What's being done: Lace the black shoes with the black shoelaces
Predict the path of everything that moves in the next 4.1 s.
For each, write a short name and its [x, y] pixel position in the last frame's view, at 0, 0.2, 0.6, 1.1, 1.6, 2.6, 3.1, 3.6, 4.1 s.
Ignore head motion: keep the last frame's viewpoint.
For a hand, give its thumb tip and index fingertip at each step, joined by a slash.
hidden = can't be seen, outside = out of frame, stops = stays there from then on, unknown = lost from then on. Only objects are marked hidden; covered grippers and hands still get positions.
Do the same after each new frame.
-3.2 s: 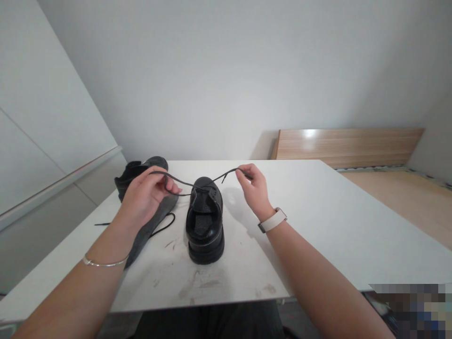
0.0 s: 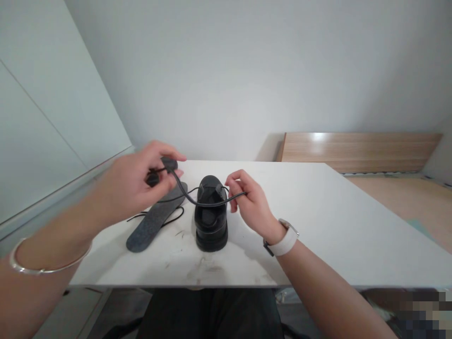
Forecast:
black shoelace: [201, 203] [222, 189] [210, 193] [146, 208] [161, 211] [146, 212] stops
right hand: [229, 181]/[226, 188] [250, 170]/[247, 177] [250, 189]/[248, 195] [188, 181]/[175, 170] [225, 208]/[223, 198] [228, 207]/[230, 205] [204, 218]/[208, 222] [207, 220]/[206, 220] [205, 209]/[206, 210]

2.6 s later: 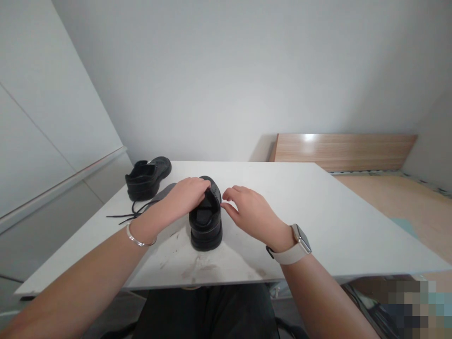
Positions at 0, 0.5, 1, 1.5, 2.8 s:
left hand: [204, 195]/[206, 195] [204, 197]/[208, 197] [209, 180]/[206, 184] [207, 181]/[206, 185] [197, 205]/[202, 203]
right hand: [223, 205]/[225, 204] [199, 217]/[204, 221] [202, 219]/[202, 220] [200, 208]/[201, 209] [132, 224]/[139, 222]

